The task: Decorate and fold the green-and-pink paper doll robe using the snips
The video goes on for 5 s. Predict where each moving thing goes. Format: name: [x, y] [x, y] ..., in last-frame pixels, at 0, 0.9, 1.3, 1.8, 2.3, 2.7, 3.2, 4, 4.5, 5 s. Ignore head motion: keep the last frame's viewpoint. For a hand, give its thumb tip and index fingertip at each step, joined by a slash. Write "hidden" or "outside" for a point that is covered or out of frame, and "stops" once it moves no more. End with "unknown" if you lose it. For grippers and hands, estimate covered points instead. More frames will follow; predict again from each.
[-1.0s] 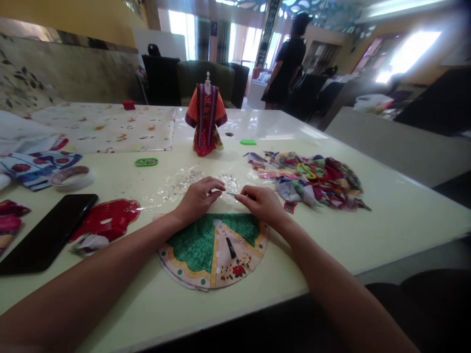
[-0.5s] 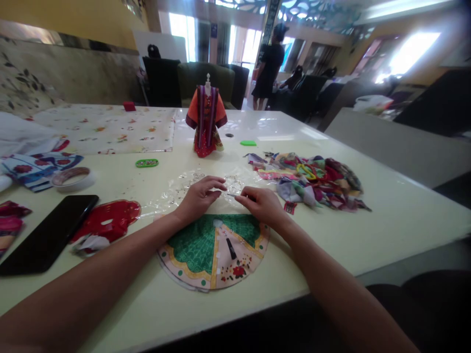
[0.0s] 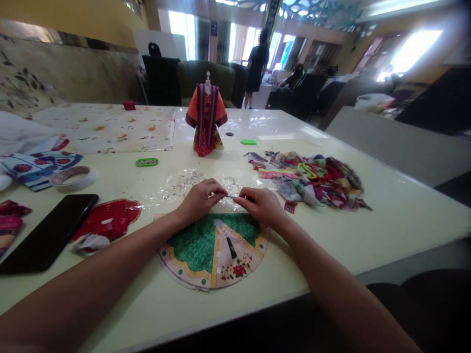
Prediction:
small metal thread snips: [235, 197] [235, 199] [237, 200] [239, 196] [238, 193] [239, 193] [240, 194] [239, 195] [243, 196] [236, 224]
left hand: [225, 194]/[228, 196] [224, 195]/[226, 198] [226, 197]/[228, 199] [223, 192]/[225, 195] [227, 191]/[228, 195] [228, 191]/[229, 195] [229, 192]/[229, 197] [228, 192]/[225, 197] [223, 193]/[222, 197] [208, 238]/[212, 243]
right hand: [235, 199]/[243, 205] [235, 199]/[244, 207] [237, 201]/[246, 208] [235, 201]/[241, 200] [236, 197]/[242, 199] [238, 197]/[243, 199] [238, 197]/[243, 201] [237, 197]/[242, 202] [241, 199]/[246, 205] [236, 227]/[245, 229]

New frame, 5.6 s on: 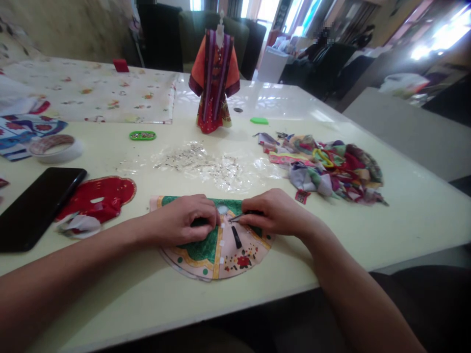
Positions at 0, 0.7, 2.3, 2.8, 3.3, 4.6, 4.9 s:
small metal thread snips: [240, 216] [240, 216] [240, 219] [247, 217] [255, 204] [242, 212] [239, 213]
left hand: [209, 228]/[214, 234] [211, 229]/[213, 236] [210, 235]/[215, 243] [215, 228]/[218, 232] [220, 207]/[215, 216] [225, 211]/[224, 219] [226, 211]/[224, 225]
right hand: [239, 220]/[252, 221] [239, 219]/[253, 220] [240, 225]/[256, 224] [247, 221]/[264, 221] [251, 209]/[258, 208] [240, 220]/[247, 214] [238, 219]/[245, 214]

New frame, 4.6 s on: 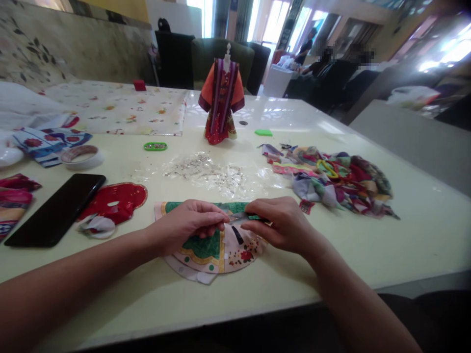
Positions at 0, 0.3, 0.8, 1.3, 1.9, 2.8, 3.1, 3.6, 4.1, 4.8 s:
small metal thread snips: [244, 219] [242, 219] [242, 218] [241, 217] [241, 217] [236, 214] [237, 213] [246, 206] [244, 222] [241, 223]
left hand: [228, 217]/[228, 224] [230, 217]/[227, 230] [232, 218]/[227, 231] [230, 217]/[229, 225] [231, 216]/[228, 228] [227, 209]/[224, 220] [228, 209]/[225, 220] [226, 216]/[231, 219] [224, 224]/[231, 227] [224, 225]/[232, 226]
right hand: [243, 226]/[249, 221] [240, 225]/[248, 221] [242, 226]/[249, 223] [241, 223]/[248, 223] [241, 224]/[247, 224] [237, 214]/[239, 223] [237, 214]/[240, 221] [244, 209]/[247, 217] [243, 224]/[255, 225] [242, 225]/[255, 226]

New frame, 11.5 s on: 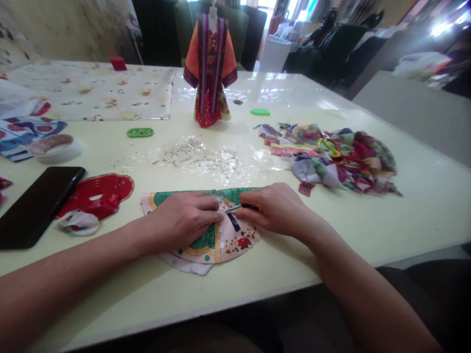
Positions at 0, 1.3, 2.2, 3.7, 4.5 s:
small metal thread snips: [237, 208] [239, 211] [241, 210] [254, 191] [249, 191]
left hand: [214, 219]/[223, 222] [213, 213]/[226, 211] unknown
right hand: [237, 209]/[251, 211] [241, 213]/[257, 215] [243, 211]/[258, 213] [248, 195]/[259, 195] [257, 194]/[262, 200]

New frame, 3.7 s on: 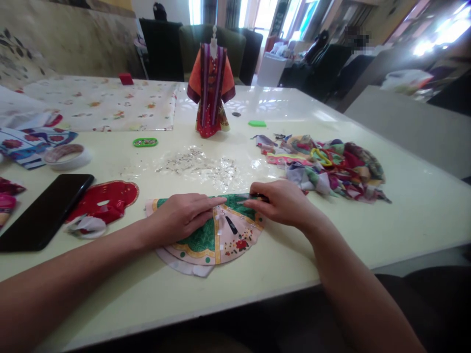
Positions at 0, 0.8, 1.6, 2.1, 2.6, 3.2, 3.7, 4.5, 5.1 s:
small metal thread snips: [251, 197] [247, 197] [253, 190] [264, 175] [260, 167] [239, 166] [237, 177] [235, 179] [240, 174]
left hand: [212, 212]/[225, 202] [189, 193]/[198, 191] [205, 204]/[201, 208] [190, 182]/[188, 189] [191, 183]/[195, 179] [217, 183]/[226, 185] [220, 187]/[226, 189] stops
right hand: [246, 202]/[256, 201] [255, 201]/[259, 206] [252, 194]/[255, 196] [260, 178]/[262, 181] [259, 170]/[258, 171] [237, 169]/[243, 170] [237, 179]/[243, 179] [236, 181]/[242, 181] [239, 174]/[246, 178]

